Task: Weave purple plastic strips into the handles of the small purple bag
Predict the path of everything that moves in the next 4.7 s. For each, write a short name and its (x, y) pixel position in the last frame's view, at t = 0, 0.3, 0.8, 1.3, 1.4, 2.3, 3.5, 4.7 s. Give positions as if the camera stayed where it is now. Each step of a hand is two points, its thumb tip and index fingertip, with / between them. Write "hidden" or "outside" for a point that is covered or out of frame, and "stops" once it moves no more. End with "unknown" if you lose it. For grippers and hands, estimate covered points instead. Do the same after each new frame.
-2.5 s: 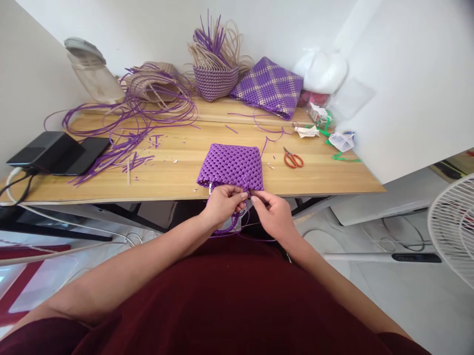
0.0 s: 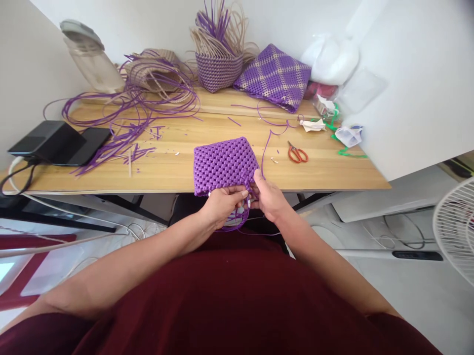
left hand: (249, 192)/(249, 192) (248, 192)/(247, 190) (246, 193)/(245, 189) (243, 192)/(241, 190) (246, 194)/(243, 194) (245, 195)/(239, 196) (244, 193)/(240, 195) (237, 195)/(235, 196)
right hand: (249, 172)/(243, 189) (252, 194)/(251, 195) (250, 199)/(251, 198) (244, 201)/(246, 205) (245, 201)/(246, 204) (241, 205)/(239, 202) (236, 204)/(237, 207) (236, 200)/(240, 204)

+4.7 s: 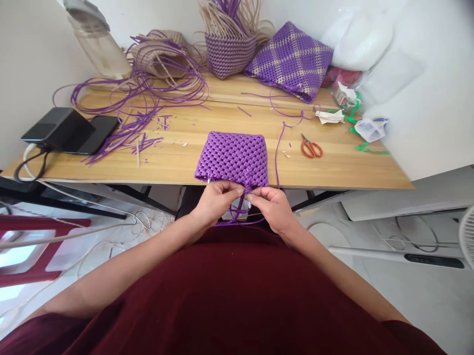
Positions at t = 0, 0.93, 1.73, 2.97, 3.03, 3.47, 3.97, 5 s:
small purple woven bag: (233, 161) (232, 157) (234, 156) (231, 158) (231, 158) (229, 159) (221, 148) (227, 146)
long purple plastic strip: (245, 200) (277, 213) (249, 200) (238, 205) (238, 205) (237, 204) (236, 207) (185, 203)
left hand: (246, 190)/(245, 192) (247, 184)/(245, 187) (251, 184)/(249, 183) (227, 187)/(236, 188) (228, 189)/(238, 189) (232, 190)/(228, 199) (239, 251)/(230, 259) (171, 229)/(165, 236)
right hand: (246, 196)/(249, 200) (338, 240)/(344, 247) (249, 191)/(249, 183) (241, 185)/(245, 193) (241, 184)/(245, 193) (237, 184)/(242, 191) (227, 165)/(227, 169) (238, 161)/(242, 168)

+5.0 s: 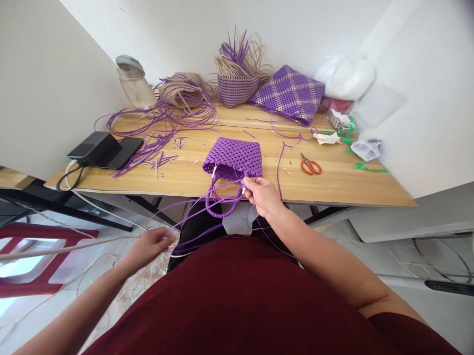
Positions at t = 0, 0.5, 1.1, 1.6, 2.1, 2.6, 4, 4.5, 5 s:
small purple woven bag: (234, 163) (232, 164) (238, 165) (240, 167) (242, 169) (244, 170) (243, 164) stops
long purple plastic strip: (194, 213) (208, 204) (242, 201) (246, 203) (251, 203) (259, 204) (263, 212) (274, 209) (258, 196)
left hand: (179, 238)/(172, 245) (197, 214)/(202, 211) (249, 192)/(251, 188) (252, 195)/(251, 192) (257, 196)/(253, 193) (260, 199)/(257, 196) (263, 186)/(263, 187) (259, 184)/(258, 184) (258, 188)/(254, 191)
right hand: (243, 176)/(246, 182) (238, 180)/(243, 188) (248, 186)/(245, 192) (251, 195)/(244, 190) (257, 201)/(252, 196) (265, 198)/(262, 200) (262, 250)/(255, 258) (307, 262)/(308, 272) (257, 194)/(254, 195)

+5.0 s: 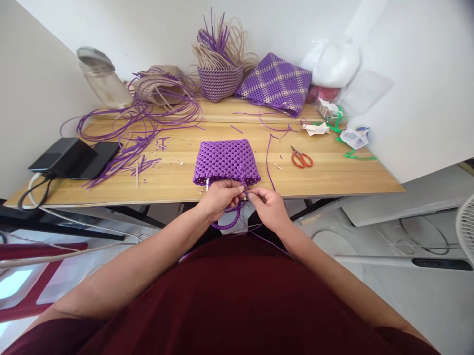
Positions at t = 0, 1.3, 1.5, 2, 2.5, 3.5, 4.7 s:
small purple woven bag: (226, 165) (228, 168) (227, 168) (227, 167) (227, 167) (228, 166) (240, 171)
long purple plastic strip: (248, 196) (247, 202) (246, 202) (246, 201) (245, 201) (174, 237) (249, 213)
left hand: (247, 188)/(244, 191) (245, 194)/(242, 193) (244, 195)/(242, 193) (242, 196)/(241, 191) (242, 197)/(243, 192) (96, 301)/(100, 287) (252, 203)/(251, 205)
right hand: (247, 194)/(245, 195) (250, 198)/(247, 197) (251, 198)/(246, 193) (252, 197)/(249, 197) (246, 197)/(243, 192) (241, 188)/(244, 194) (254, 202)/(255, 207)

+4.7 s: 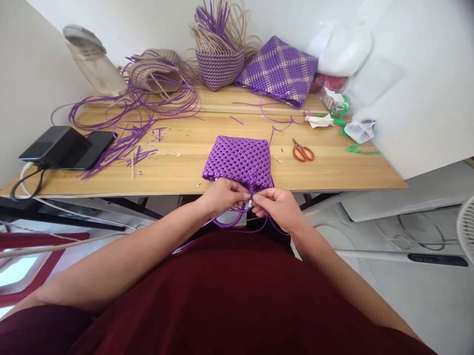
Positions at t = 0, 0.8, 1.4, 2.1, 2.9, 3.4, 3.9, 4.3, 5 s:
small purple woven bag: (238, 164) (239, 164) (238, 164) (237, 165) (231, 166) (230, 164) (228, 159) (226, 158) (221, 157)
long purple plastic strip: (247, 207) (253, 208) (249, 208) (248, 209) (241, 209) (215, 202) (185, 225) (231, 195) (205, 203)
left hand: (250, 196)/(249, 198) (259, 197)/(253, 197) (252, 197)/(249, 198) (245, 199)/(248, 199) (238, 204)/(244, 202) (214, 200)/(207, 211) unknown
right hand: (252, 196)/(254, 201) (257, 195)/(254, 190) (249, 197)/(250, 194) (249, 196)/(250, 197) (245, 195)/(247, 199) (245, 189)/(249, 191) (237, 182)/(243, 186) (237, 183)/(243, 186) (223, 181)/(233, 186)

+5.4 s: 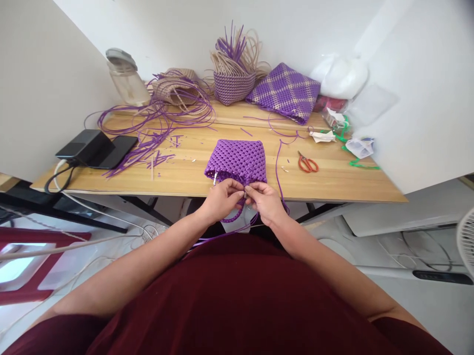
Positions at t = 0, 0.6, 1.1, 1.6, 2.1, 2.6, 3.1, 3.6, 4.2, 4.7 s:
long purple plastic strip: (244, 201) (247, 198) (250, 200) (251, 199) (251, 199) (250, 200) (250, 200) (249, 198) (251, 199) (253, 201)
left hand: (246, 194)/(244, 191) (245, 193)/(242, 189) (251, 197)/(246, 191) (254, 193)/(246, 191) (251, 196)/(251, 192) (248, 196)/(248, 198) (252, 194)/(249, 195) (245, 193)/(248, 195) (249, 198)/(251, 196) (255, 195)/(251, 197)
right hand: (243, 186)/(249, 188) (246, 189)/(250, 190) (251, 194)/(250, 191) (252, 193)/(250, 188) (252, 193)/(251, 187) (253, 193)/(250, 188) (252, 194)/(252, 194) (253, 195)/(252, 194) (251, 195)/(253, 190) (254, 198)/(255, 201)

